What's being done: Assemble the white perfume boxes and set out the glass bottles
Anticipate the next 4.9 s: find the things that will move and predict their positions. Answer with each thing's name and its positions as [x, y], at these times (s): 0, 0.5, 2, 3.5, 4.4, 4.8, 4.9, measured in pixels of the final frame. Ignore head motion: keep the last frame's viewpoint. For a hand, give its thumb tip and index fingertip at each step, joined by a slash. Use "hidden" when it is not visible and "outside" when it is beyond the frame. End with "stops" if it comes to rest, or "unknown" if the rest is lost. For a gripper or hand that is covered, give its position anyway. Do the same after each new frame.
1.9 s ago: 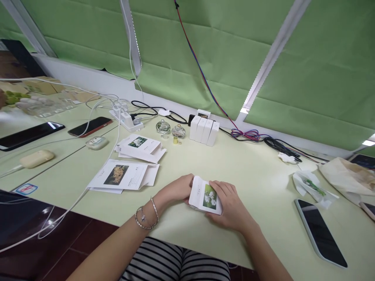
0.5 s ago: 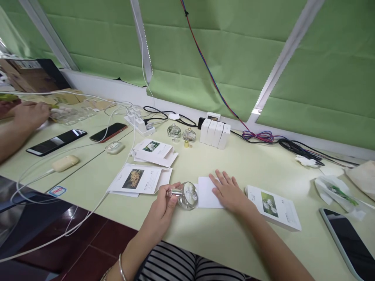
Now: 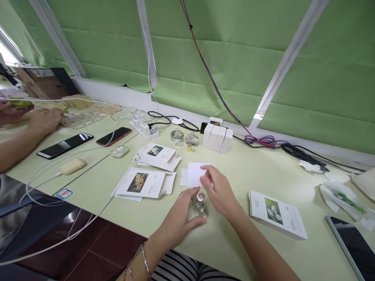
white box with green flower picture: [277, 214] [277, 214] [277, 214] [277, 214] [236, 168] [197, 174] [197, 173]
round greenish glass bottle: [199, 206] [200, 210] [202, 207] [208, 148] stops
left hand: [206, 214]/[201, 192] [202, 216]/[201, 205] [200, 217]/[199, 195] [197, 213]/[200, 196] [204, 225]/[220, 213] [200, 203]/[200, 185] [199, 201]/[199, 184]
right hand: [201, 176]/[200, 169] [213, 147]/[212, 147] [209, 215]/[204, 203] [268, 212]/[265, 183] [237, 180]/[229, 167] [205, 172]/[201, 163] [206, 147]/[205, 137]

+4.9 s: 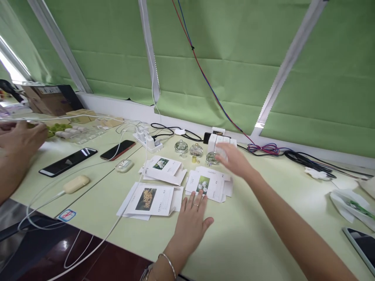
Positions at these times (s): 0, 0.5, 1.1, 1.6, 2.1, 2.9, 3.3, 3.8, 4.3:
white box with green flower picture: [206, 185] [209, 177] stops
white box with pink flower picture: [212, 142] [210, 136] [268, 236] [245, 235] [241, 237] [323, 248] stops
white cardboard insert: hidden hidden hidden hidden hidden [264, 236] [255, 216] [246, 231] [226, 245]
round pink glass bottle: hidden hidden hidden hidden hidden [249, 234] [214, 220] [206, 233] [225, 230]
gold bottle cap: hidden hidden hidden hidden hidden [230, 228] [216, 209] [205, 212] [220, 217]
left hand: [211, 215]/[208, 196] [209, 216]/[207, 194] [263, 266]/[249, 205] [230, 226]/[230, 209] [233, 242]/[236, 245] [226, 232]/[229, 228] [218, 216]/[217, 206] [216, 239]/[204, 210] [219, 230]/[222, 216]
right hand: [214, 158]/[213, 147] [207, 132]/[213, 124] [271, 257]/[259, 203] [248, 263]/[243, 215] [247, 261]/[242, 217] [273, 265]/[266, 219] [254, 224]/[250, 204] [236, 240]/[231, 213] [222, 222]/[217, 216]

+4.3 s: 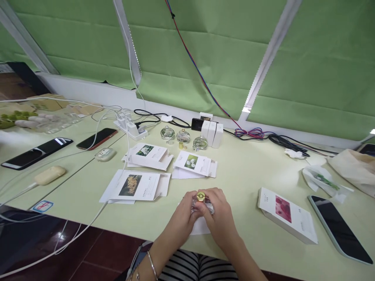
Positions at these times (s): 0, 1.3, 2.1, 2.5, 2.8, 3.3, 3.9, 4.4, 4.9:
white box with pink flower picture: [287, 214] [287, 214] [287, 214] [287, 214] [287, 214] [287, 214] [254, 209] [199, 202] [195, 206]
white cardboard insert: [201, 224] [201, 224] [201, 224] [201, 224] [201, 224] [207, 206] [170, 201] stops
round pink glass bottle: [202, 207] [201, 205] [204, 203] [235, 150] [220, 148] stops
gold bottle cap: [200, 197] [216, 153] stops
left hand: [200, 209]/[203, 196] [199, 212]/[202, 200] [199, 210]/[200, 192] [201, 210]/[198, 185] [201, 210]/[198, 186] [204, 216]/[203, 199] [238, 228]/[241, 209] [205, 251]/[218, 240] [202, 228]/[205, 202]
right hand: [202, 201]/[197, 197] [207, 198]/[204, 204] [213, 206]/[207, 193] [238, 151]/[237, 148] [225, 149]/[225, 144] [236, 168]/[234, 163] [262, 203]/[247, 192] [202, 220]/[197, 195] [206, 136]/[208, 115]

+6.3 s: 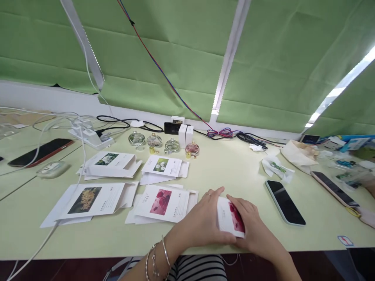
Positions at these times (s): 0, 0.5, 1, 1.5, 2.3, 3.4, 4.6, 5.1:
white box with pink flower picture: [163, 203] [163, 203] [163, 203] [163, 203] [163, 203] [165, 200] [154, 198] [154, 198]
white box with pink flower picture: [231, 217] [236, 213] [238, 214] [234, 221] [259, 203] stops
white cardboard insert: hidden hidden hidden hidden [226, 204] [206, 174] stops
round pink glass bottle: hidden hidden hidden hidden [216, 213] [159, 235] [205, 212] [207, 212]
gold bottle cap: hidden hidden hidden hidden [211, 202] [130, 235] [219, 202] [208, 156]
left hand: [235, 230]/[224, 187] [227, 206]/[222, 205] [227, 207]/[230, 210] [222, 222]/[222, 224] [215, 206]/[213, 196] [155, 231]/[134, 220] [209, 217]/[204, 197] [208, 219]/[207, 203]
right hand: [231, 235]/[228, 197] [234, 231]/[232, 198] [237, 235]/[236, 198] [241, 240]/[229, 203] [234, 212]/[226, 194] [185, 204]/[187, 180] [222, 201]/[220, 196] [207, 154]/[207, 153]

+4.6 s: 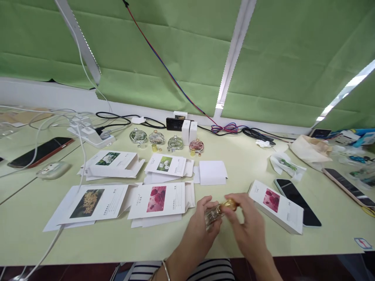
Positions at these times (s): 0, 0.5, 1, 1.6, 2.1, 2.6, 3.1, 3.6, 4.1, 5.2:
white box with pink flower picture: [276, 205] [276, 205] [276, 205] [276, 205] [276, 205] [276, 205] [276, 205] [276, 205] [276, 205] [257, 177]
round pink glass bottle: [213, 214] [215, 213] [212, 214] [213, 211] [215, 215] [218, 217] [214, 214] [224, 195] [218, 147] [217, 149]
gold bottle cap: [229, 205] [214, 153] stops
left hand: [218, 219]/[212, 198] [216, 221]/[214, 204] [217, 218]/[219, 208] [217, 221]/[220, 210] [219, 230]/[220, 210] [217, 231]/[219, 212] [216, 226]/[215, 209] [220, 227]/[211, 205] [215, 222]/[211, 202] [219, 238]/[235, 223]
right hand: [234, 205]/[231, 199] [213, 151]/[213, 150] [221, 209]/[219, 214] [234, 207]/[221, 214] [231, 213]/[222, 220] [230, 161]/[227, 159] [224, 182]/[220, 173] [230, 193]/[225, 190] [222, 147]/[224, 144] [253, 191]/[248, 176]

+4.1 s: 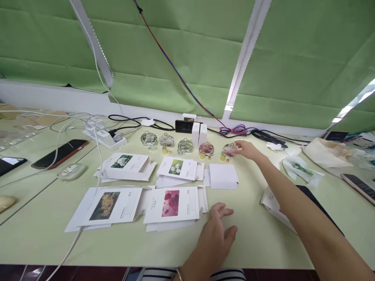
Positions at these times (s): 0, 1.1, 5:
white box with pink flower picture: [277, 207] [276, 184] [226, 174]
left hand: [231, 228]/[225, 208] [235, 245]/[252, 230] [239, 241]/[235, 231]
right hand: [234, 150]/[235, 147] [272, 198]/[264, 182] unknown

